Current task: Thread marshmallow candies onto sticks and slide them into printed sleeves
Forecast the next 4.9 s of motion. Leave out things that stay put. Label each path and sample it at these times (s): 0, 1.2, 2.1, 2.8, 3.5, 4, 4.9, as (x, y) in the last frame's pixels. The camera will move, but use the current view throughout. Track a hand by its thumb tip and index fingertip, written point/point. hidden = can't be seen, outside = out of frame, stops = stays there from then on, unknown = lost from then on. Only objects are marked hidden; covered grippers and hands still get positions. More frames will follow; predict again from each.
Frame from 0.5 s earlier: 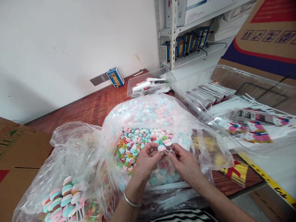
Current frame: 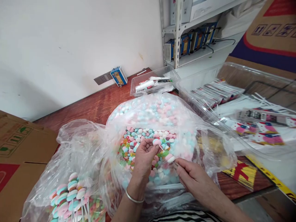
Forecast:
candy skewer with pink and white base marshmallow: (169, 158) (168, 154) (163, 157) (162, 157) (155, 160) (156, 160) (166, 150)
pink and blue marshmallow: (156, 142) (161, 145) (159, 150) (156, 151) (150, 153) (150, 153) (162, 144)
left hand: (159, 144)/(154, 142) (163, 149)/(162, 145) (155, 142)/(159, 147) (129, 148)/(132, 146) (133, 147)/(134, 144) (143, 149)/(140, 146) (137, 143)/(138, 138)
right hand: (176, 166)/(178, 176) (169, 157)/(172, 166) (172, 169)/(167, 165) (168, 164)/(168, 169) (163, 165)/(163, 172) (163, 166)/(165, 175) (170, 157)/(171, 166)

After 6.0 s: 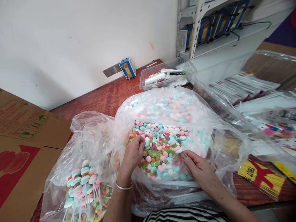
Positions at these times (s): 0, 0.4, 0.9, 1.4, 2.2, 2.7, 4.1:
candy skewer with pink and white base marshmallow: (177, 149) (177, 149) (176, 148) (177, 148) (178, 143) (181, 136) (176, 153)
pink and blue marshmallow: (172, 142) (172, 142) (171, 141) (172, 142) (173, 136) (177, 129) (172, 148)
white and blue marshmallow: hidden hidden hidden hidden (157, 140) (174, 144) (166, 139)
left hand: (143, 142)/(145, 144) (144, 139)/(145, 138) (142, 139)/(144, 138) (140, 137)/(142, 137) (156, 140)/(156, 136) (177, 147)/(172, 141) (166, 142)/(165, 138)
right hand: (181, 155)/(180, 163) (182, 155)/(180, 163) (181, 155)/(180, 163) (181, 154)/(180, 163) (176, 152)/(176, 155) (183, 146)/(181, 149) (183, 162)/(185, 173)

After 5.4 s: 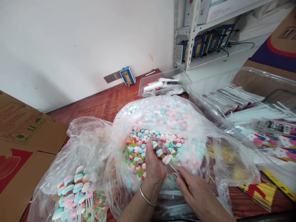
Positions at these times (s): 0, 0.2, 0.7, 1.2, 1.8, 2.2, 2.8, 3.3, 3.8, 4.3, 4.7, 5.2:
candy skewer with pink and white base marshmallow: (164, 157) (165, 161) (164, 158) (62, 193) (67, 189) (69, 187) stops
white stick for blue marshmallow skewer: hidden hidden hidden hidden hidden (184, 186) (189, 183) (196, 164) (176, 164) (176, 165) (177, 161) (180, 163)
white and blue marshmallow: (154, 145) (155, 146) (155, 146) (60, 181) (68, 176) (72, 173) stops
left hand: (155, 139)/(158, 143) (159, 140)/(160, 146) (159, 147)/(160, 145) (74, 177)/(66, 171) (105, 162)/(99, 153) (151, 169)/(153, 165) (164, 177)/(169, 175) (150, 157)/(156, 152) (144, 155)/(146, 152) (143, 155)/(145, 154) (146, 152)/(147, 149) (158, 162)/(164, 159)

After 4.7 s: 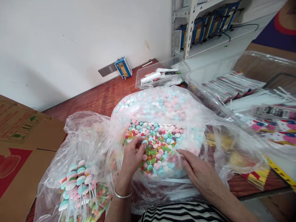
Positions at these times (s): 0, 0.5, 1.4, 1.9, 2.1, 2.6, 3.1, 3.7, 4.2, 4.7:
white stick for blue marshmallow skewer: (176, 151) (179, 153) (178, 144) (172, 154) (171, 154) (173, 155) (173, 155) (172, 153) (171, 154) (158, 150)
blue marshmallow with pink side: hidden hidden (171, 152) (159, 141) (159, 141) (162, 142) (164, 144) (169, 148) (168, 149) (154, 147)
left hand: (145, 144)/(146, 142) (157, 153)/(163, 150) (174, 158)/(172, 149) (162, 143)/(157, 140) (162, 143)/(157, 140) (165, 145)/(160, 142) (167, 147)/(164, 144) (158, 155)/(157, 143) (128, 135)/(131, 131) (133, 136)/(135, 136)
right hand: (184, 159)/(176, 151) (185, 160)/(177, 154) (176, 151)/(172, 149) (180, 164)/(170, 152) (179, 165)/(168, 154) (179, 162)/(167, 155) (177, 161)/(167, 155) (173, 154)/(177, 163) (171, 156)/(177, 165) (159, 151)/(161, 158)

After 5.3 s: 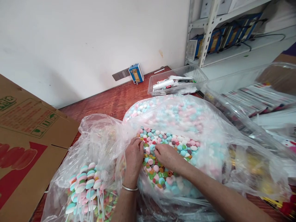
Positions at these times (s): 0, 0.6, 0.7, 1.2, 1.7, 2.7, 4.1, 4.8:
white stick for blue marshmallow skewer: (155, 151) (154, 151) (155, 151) (159, 153) (174, 164) (192, 162) (190, 163) (202, 156)
blue marshmallow with pink side: (152, 148) (151, 148) (152, 148) (155, 150) (167, 158) (189, 159) (187, 160) (201, 154)
left hand: (142, 142)/(145, 141) (141, 139)/(143, 141) (142, 139)/(143, 141) (149, 144)/(149, 141) (163, 154)/(163, 154) (159, 135)/(160, 133) (166, 128)/(163, 132) (178, 139)/(176, 137)
right hand: (156, 149)/(158, 156) (156, 150)/(159, 159) (157, 151)/(160, 159) (160, 154)/(164, 164) (176, 169)/(174, 174) (195, 167)/(195, 176) (192, 168)/(196, 177) (202, 162)/(198, 166)

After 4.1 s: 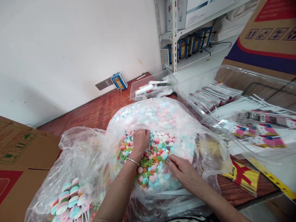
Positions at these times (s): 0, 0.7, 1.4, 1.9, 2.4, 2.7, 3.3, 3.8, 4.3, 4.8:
white stick for blue marshmallow skewer: (167, 158) (174, 150) (168, 162) (169, 165) (169, 165) (168, 164) (165, 160) (164, 160) (163, 164) (162, 165)
blue marshmallow with pink side: (165, 155) (173, 148) (169, 164) (170, 167) (169, 166) (167, 164) (163, 158) (163, 159) (162, 162) (161, 164)
light blue marshmallow: hidden (155, 136) (152, 148) (154, 148) (156, 150) (157, 151) (158, 152) (157, 152) (155, 156) (155, 158)
left hand: (147, 130)/(146, 134) (156, 138)/(156, 137) (155, 149)/(152, 148) (156, 151)/(153, 148) (158, 154)/(157, 150) (158, 154)/(158, 150) (155, 157)/(155, 149) (135, 146)/(136, 146) (133, 153)/(136, 155) (142, 158)/(144, 158)
right hand: (169, 162)/(172, 169) (173, 155)/(171, 159) (173, 170)/(175, 180) (172, 173)/(174, 182) (171, 168)/(169, 175) (169, 167)/(167, 173) (166, 164)/(171, 174) (167, 165)/(174, 176) (167, 168)/(173, 179) (166, 169)/(171, 179)

